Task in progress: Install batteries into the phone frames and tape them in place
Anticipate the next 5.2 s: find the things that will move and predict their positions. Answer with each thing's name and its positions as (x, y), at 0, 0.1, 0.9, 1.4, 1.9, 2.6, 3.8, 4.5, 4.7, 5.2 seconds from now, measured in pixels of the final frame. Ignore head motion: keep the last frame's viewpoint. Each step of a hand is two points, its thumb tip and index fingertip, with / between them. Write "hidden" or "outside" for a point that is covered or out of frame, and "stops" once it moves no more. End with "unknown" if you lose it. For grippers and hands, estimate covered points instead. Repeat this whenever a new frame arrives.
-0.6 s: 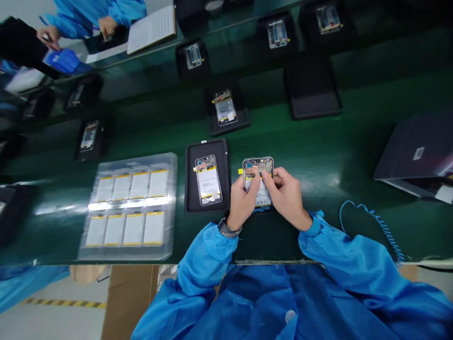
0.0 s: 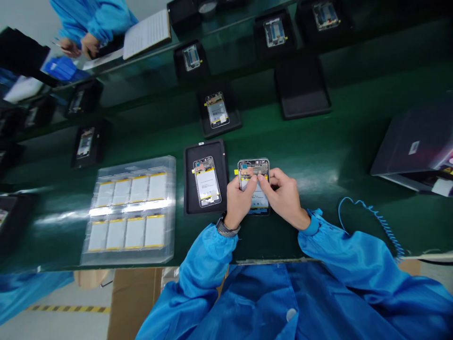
phone frame with battery: (254, 186) (255, 187) (263, 188) (261, 185) (264, 183) (262, 181) (262, 181) (262, 180) (262, 181) (257, 179)
small piece of white tape: (442, 187) (442, 187) (442, 187) (442, 187) (444, 187) (442, 197) (277, 197) hidden hidden hidden
left hand: (258, 176)/(256, 180) (257, 177)/(256, 183) (267, 185)/(262, 176) (265, 179)/(260, 174) (269, 183)/(263, 174) (266, 182)/(263, 173) (267, 182)/(263, 173) (267, 183)/(263, 173) (266, 184)/(264, 173) (260, 182)/(257, 172)
right hand: (260, 178)/(267, 186) (260, 178)/(270, 187) (264, 170)/(277, 181) outside (440, 185)/(444, 194) (429, 203)/(439, 205) (276, 197)/(281, 201) (269, 200)/(278, 192) (268, 195)/(276, 195) (262, 201)/(269, 188)

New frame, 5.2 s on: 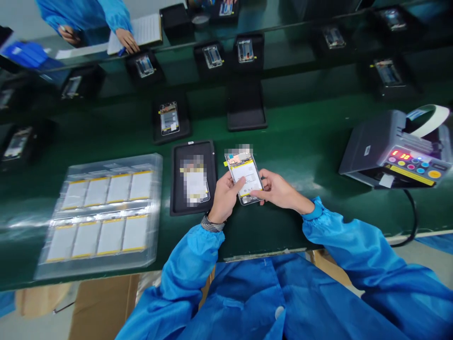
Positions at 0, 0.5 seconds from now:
right hand: (250, 196)/(256, 185) (250, 185)/(257, 183)

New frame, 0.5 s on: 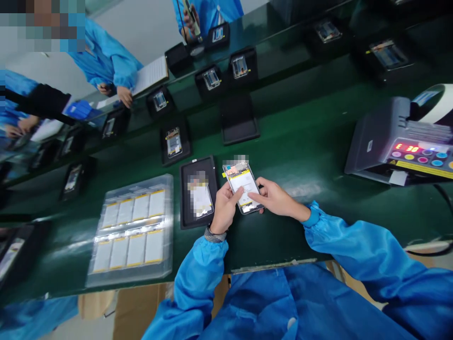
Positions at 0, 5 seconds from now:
phone frame with battery: (243, 186) (149, 164)
clear plastic tray: (133, 230) (188, 300)
left hand: (245, 187)/(243, 179) (193, 311)/(181, 309)

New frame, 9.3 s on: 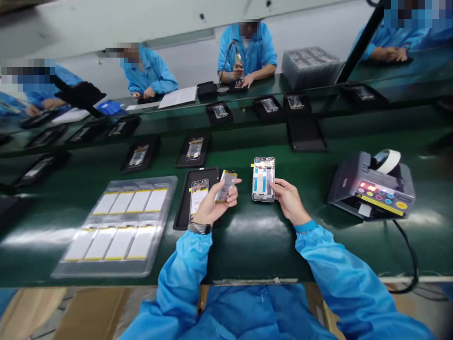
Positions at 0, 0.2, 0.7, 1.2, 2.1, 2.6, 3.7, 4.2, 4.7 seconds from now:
phone frame: (263, 179) (264, 178) (261, 179) (261, 179) (259, 197) stops
white battery with yellow edges: (226, 186) (250, 182) (260, 181) (260, 181) (259, 200) stops
left hand: (224, 179)/(239, 181) (250, 171)/(256, 182) (262, 176)/(255, 183) (255, 180)/(251, 172) (259, 189)/(259, 194) (258, 190)/(258, 196) stops
right hand: (269, 183)/(269, 182) (270, 182)/(268, 181) (269, 183)/(267, 181) (268, 184)/(267, 182) (262, 187)/(261, 189) (261, 186)/(261, 190) (260, 189)/(262, 193) stops

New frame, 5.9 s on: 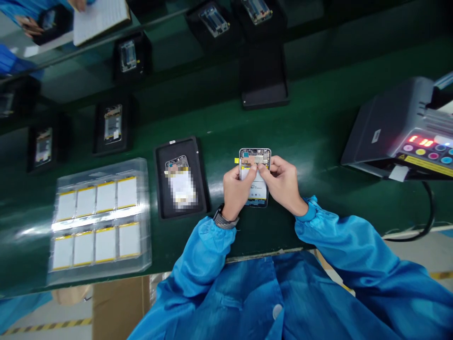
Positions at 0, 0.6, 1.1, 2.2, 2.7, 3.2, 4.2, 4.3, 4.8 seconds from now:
phone frame: (255, 177) (251, 175) (254, 165) (262, 165) (261, 165) (262, 166) (263, 167) (262, 167) (255, 163)
white battery with yellow edges: (255, 183) (252, 179) (256, 167) (262, 167) (261, 167) (262, 168) (263, 169) (263, 169) (256, 166)
small piece of white tape: (399, 173) (399, 173) (399, 173) (277, 183) (271, 181) (272, 183) hidden hidden hidden
left hand: (257, 166)/(255, 175) (255, 165)/(253, 171) (257, 167)/(254, 160) (262, 177)/(261, 161) (262, 175)/(260, 160) (262, 175)/(260, 161) (261, 177)/(261, 161) (262, 178)/(261, 161) (258, 172)/(254, 158)
right hand: (258, 165)/(262, 170) (254, 165)/(259, 170) (418, 185)/(412, 192) (277, 185)/(282, 190) (271, 183)/(277, 188) (271, 184)/(276, 189) (265, 184)/(276, 177) (264, 181)/(275, 183) (259, 178)/(269, 176)

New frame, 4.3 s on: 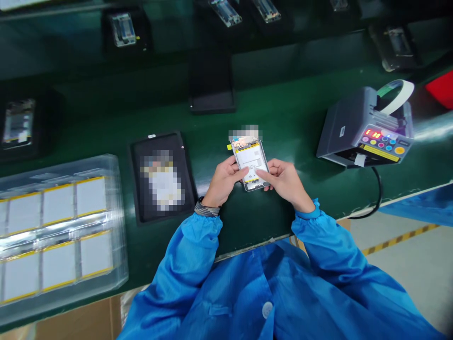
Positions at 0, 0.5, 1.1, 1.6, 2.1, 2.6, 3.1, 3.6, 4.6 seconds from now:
phone frame: (250, 162) (244, 158) (250, 149) (189, 85) stops
white battery with yellow edges: (251, 164) (245, 161) (250, 151) (190, 88) stops
white battery with yellow edges: hidden hidden hidden hidden hidden hidden (40, 285) (40, 285) (232, 169)
left hand: (253, 170)/(250, 156) (249, 164)/(243, 152) (261, 152)/(252, 143) (192, 68)/(187, 72) (186, 74)/(180, 80) (42, 202)/(22, 210) (78, 258)/(63, 257) (29, 273)/(34, 267) (233, 166)/(233, 159)
right hand: (256, 172)/(264, 175) (250, 169)/(258, 169) (260, 157)/(259, 161) (256, 160)/(258, 170) (257, 158)/(258, 167) (258, 164)/(259, 168) (259, 164)/(260, 165) (260, 162)/(261, 164) (281, 89)/(281, 91)

